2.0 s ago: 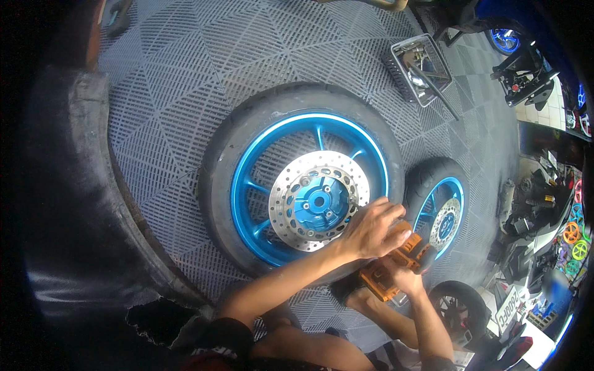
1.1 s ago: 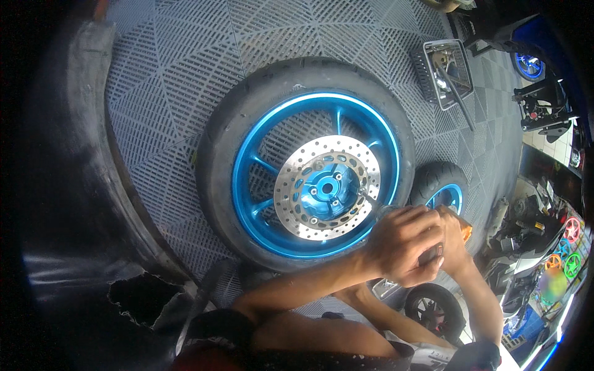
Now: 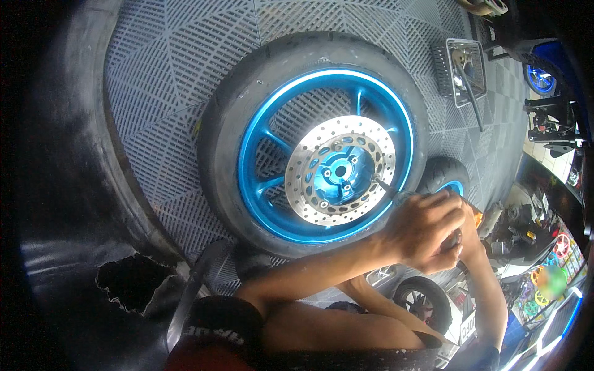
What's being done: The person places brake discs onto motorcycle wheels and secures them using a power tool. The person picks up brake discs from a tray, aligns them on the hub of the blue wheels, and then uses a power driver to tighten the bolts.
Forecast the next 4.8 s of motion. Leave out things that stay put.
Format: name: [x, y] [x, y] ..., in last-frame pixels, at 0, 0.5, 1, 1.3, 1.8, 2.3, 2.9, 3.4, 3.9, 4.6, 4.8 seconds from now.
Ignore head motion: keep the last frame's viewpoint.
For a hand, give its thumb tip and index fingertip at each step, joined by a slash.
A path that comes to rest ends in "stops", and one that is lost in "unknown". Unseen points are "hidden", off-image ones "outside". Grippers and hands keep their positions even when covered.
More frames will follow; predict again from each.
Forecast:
orange cordless impact wrench: [442, 229] [434, 218] [438, 214] [436, 208] [431, 213] [423, 206] [432, 218] [413, 211] [465, 219] [435, 187] [429, 204]
dark hex bit socket: [385, 186] [390, 187] [397, 189] [394, 186] [391, 187] [384, 183] hidden hidden hidden hidden hidden
left hand: [456, 245]/[451, 226] [459, 249]/[460, 224] [464, 256]/[465, 227] [465, 244]/[463, 223] [458, 247]/[456, 227] [455, 241]/[458, 215] [452, 237]/[443, 213] [397, 198]/[394, 183] [457, 231]/[447, 193] [420, 181]/[402, 155] [428, 241]/[425, 184]
right hand: [432, 227]/[440, 217] [438, 226]/[443, 212] [444, 222]/[449, 207] [447, 219]/[451, 204] [445, 223]/[448, 206] [439, 227]/[444, 208] [422, 218]/[430, 202] [416, 212]/[420, 196] [445, 234]/[466, 199] [422, 210]/[412, 195] [433, 192]/[433, 166]

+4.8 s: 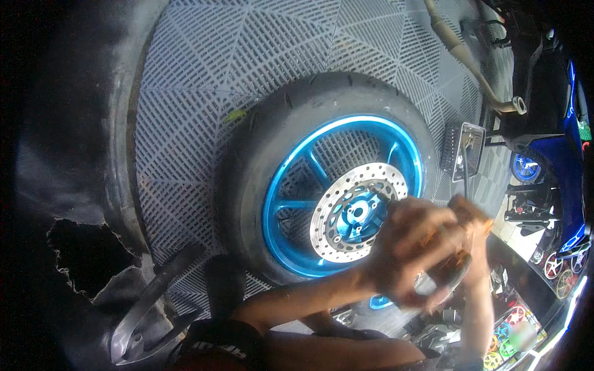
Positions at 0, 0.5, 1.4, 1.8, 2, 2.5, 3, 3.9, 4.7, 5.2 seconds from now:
orange cordless impact wrench: [442, 252] [444, 232] [424, 216] [451, 246] [471, 293] [422, 327] [455, 283] outside [491, 342] [519, 320]
dark hex bit socket: hidden [384, 196] hidden hidden hidden hidden [467, 252] hidden hidden hidden
left hand: [450, 277]/[458, 231] [466, 263]/[463, 233] [410, 232]/[410, 178] [435, 288]/[446, 208] [444, 308]/[497, 265] [433, 332]/[451, 310] [455, 264]/[458, 238] [346, 274]/[251, 246] [533, 297]/[524, 300] [521, 314]/[515, 315]
right hand: [437, 245]/[440, 224] [448, 240]/[453, 213] [432, 215]/[430, 196] [457, 257]/[470, 231] [455, 318]/[476, 286] [419, 331]/[428, 308] [451, 282]/[447, 271] outside [485, 352]/[476, 356] [516, 328]/[518, 319]

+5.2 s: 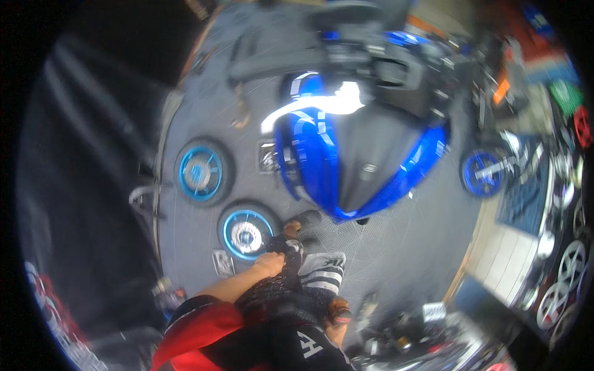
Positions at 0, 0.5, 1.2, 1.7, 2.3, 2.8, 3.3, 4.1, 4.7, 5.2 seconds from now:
orange cordless impact wrench: [340, 313] [365, 306] [366, 245] [354, 230] [339, 235] [300, 228] [272, 240] [284, 237] stops
chrome socket: hidden hidden hidden hidden [264, 156] [267, 224] [254, 252] [262, 249] [257, 253] [258, 256]
left hand: [287, 264]/[280, 260] [312, 335]/[314, 332] [264, 169]/[265, 164] [265, 157]/[264, 152] [265, 160]/[263, 157] [263, 227]/[266, 221] [253, 255]/[253, 248] [263, 254]/[263, 248] [256, 256]/[257, 250] [258, 258]/[257, 252]
right hand: [326, 318]/[340, 313] [361, 310]/[360, 295] [360, 251]/[363, 244] [348, 236]/[353, 227] [334, 240]/[335, 233] [297, 235]/[292, 228] [276, 250]/[273, 247] [288, 250]/[286, 249] [288, 251]/[286, 250] [292, 252]/[290, 253]

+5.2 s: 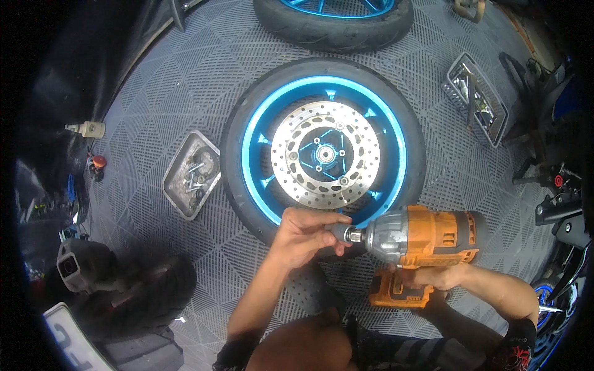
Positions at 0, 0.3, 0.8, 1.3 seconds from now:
orange cordless impact wrench: [423, 241] [423, 251] [486, 180] [476, 179]
chrome socket: [342, 233] [353, 253] [453, 131] [494, 147]
left hand: [332, 241]/[346, 219] [345, 261]/[355, 238] [209, 165]/[207, 165] [193, 163]/[193, 165]
right hand: [408, 281]/[402, 280] [414, 282]/[406, 278] [465, 192]/[455, 183] [455, 169]/[462, 167]

